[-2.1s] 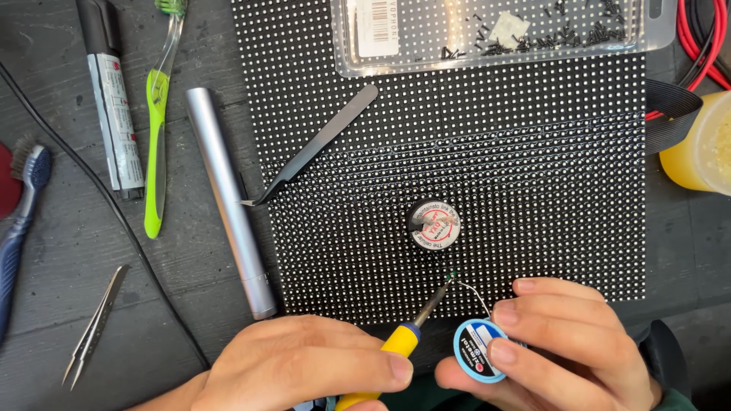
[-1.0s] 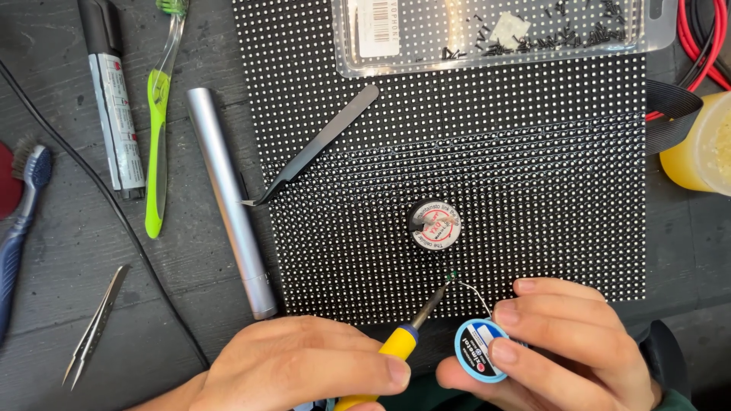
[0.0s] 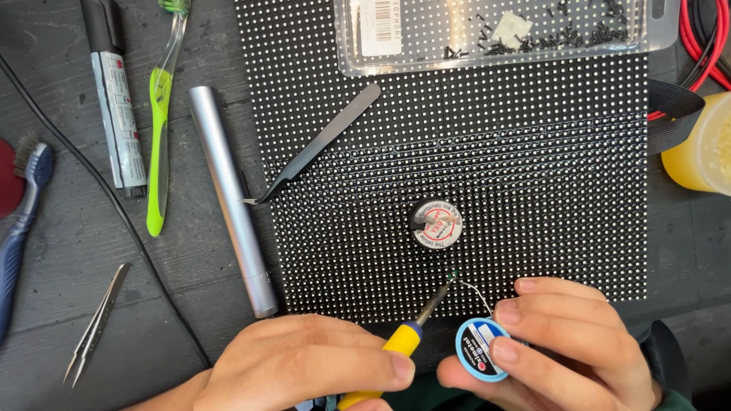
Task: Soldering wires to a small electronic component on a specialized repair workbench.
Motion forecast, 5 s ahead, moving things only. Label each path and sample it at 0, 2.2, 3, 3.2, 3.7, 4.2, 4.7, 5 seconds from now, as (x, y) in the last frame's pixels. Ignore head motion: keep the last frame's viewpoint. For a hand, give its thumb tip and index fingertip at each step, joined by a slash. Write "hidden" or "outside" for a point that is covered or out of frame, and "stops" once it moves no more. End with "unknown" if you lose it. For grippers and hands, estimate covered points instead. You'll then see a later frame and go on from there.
yellow and blue soldering iron: (401, 342) (401, 344) (398, 346) (397, 346) (393, 349) (391, 349) (391, 349) (355, 316)
blue solder wire spool: (484, 349) (484, 350) (484, 350) (484, 350) (483, 349) (487, 349) (483, 345) (573, 370)
left hand: (390, 400)/(399, 366) (390, 398)/(399, 369) (385, 401)/(398, 372) (385, 399)/(398, 373) (379, 403)/(392, 374) (375, 406)/(392, 375) outside/(393, 373) (320, 365)/(346, 334)
right hand: (444, 367)/(499, 343) (446, 369)/(498, 343) (443, 371)/(498, 343) (442, 371)/(498, 343) (443, 371)/(497, 343) (446, 369)/(500, 344) (456, 372)/(509, 349) outside

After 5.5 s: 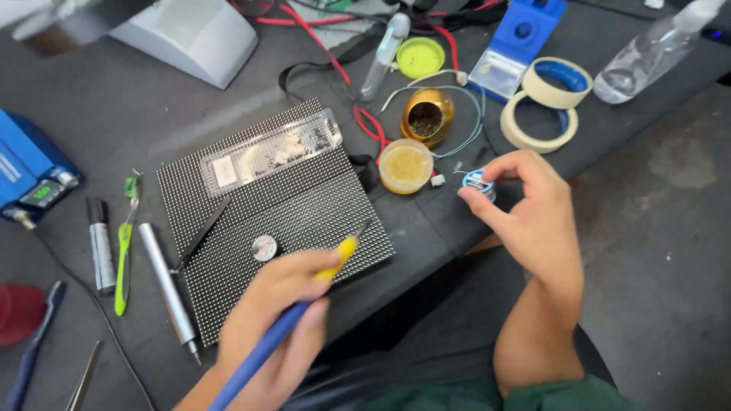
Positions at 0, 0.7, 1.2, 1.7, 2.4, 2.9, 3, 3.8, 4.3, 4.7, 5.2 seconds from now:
yellow and blue soldering iron: (331, 266) (437, 131) (448, 123) (455, 144) (543, 256) (454, 262) (436, 255) (356, 254) (341, 290) (326, 306) (337, 311)
black curved tweezers: (203, 234) (203, 234) (203, 234) (203, 234) (203, 234) (203, 234) (203, 234) (216, 220) (218, 239) (221, 258) (238, 276)
left hand: (314, 303)/(322, 286) (446, 145)/(451, 131) (448, 132)/(453, 123) (459, 157)/(463, 137) (524, 342)/(539, 342) (426, 409)/(425, 398) (328, 364)/(318, 369) (191, 254)/(191, 231) (191, 254)/(216, 238) (200, 263)/(225, 252) (223, 267)/(233, 259)
right hand: (464, 190)/(484, 178) (477, 148)/(472, 106) (494, 144)/(470, 100) (492, 133)/(478, 92) (517, 317)/(522, 286) (447, 311)/(448, 292) (431, 305)/(428, 276) (374, 306)/(358, 257) (375, 337)/(351, 316) (326, 337)/(345, 332) (332, 336)/(329, 329)

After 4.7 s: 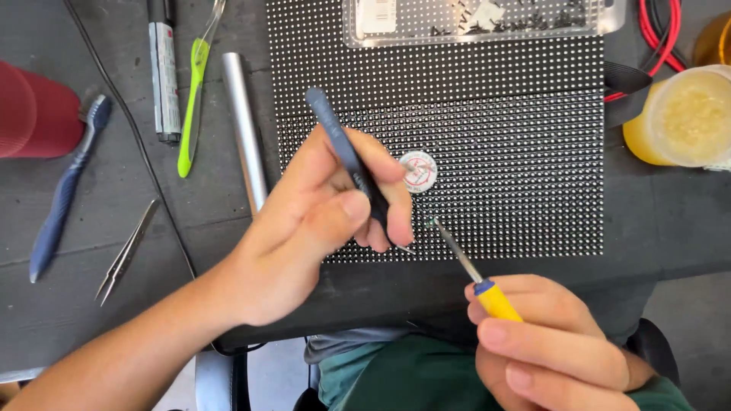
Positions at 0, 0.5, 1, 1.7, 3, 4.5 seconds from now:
yellow and blue soldering iron: (500, 308) (497, 307) (501, 313) (497, 311) (488, 304) outside
black curved tweezers: (352, 163) (362, 192) (371, 198) (372, 197) (376, 197) hidden
left hand: (366, 198)/(396, 179) (379, 200)/(394, 188) (393, 203)/(397, 193) (395, 201)/(399, 192) (387, 201)/(395, 185) (452, 79)/(515, 47)
right hand: (501, 368)/(525, 363) (481, 341)/(477, 327) (481, 344)/(482, 335) (483, 346)/(479, 334) (473, 341)/(469, 337) outside

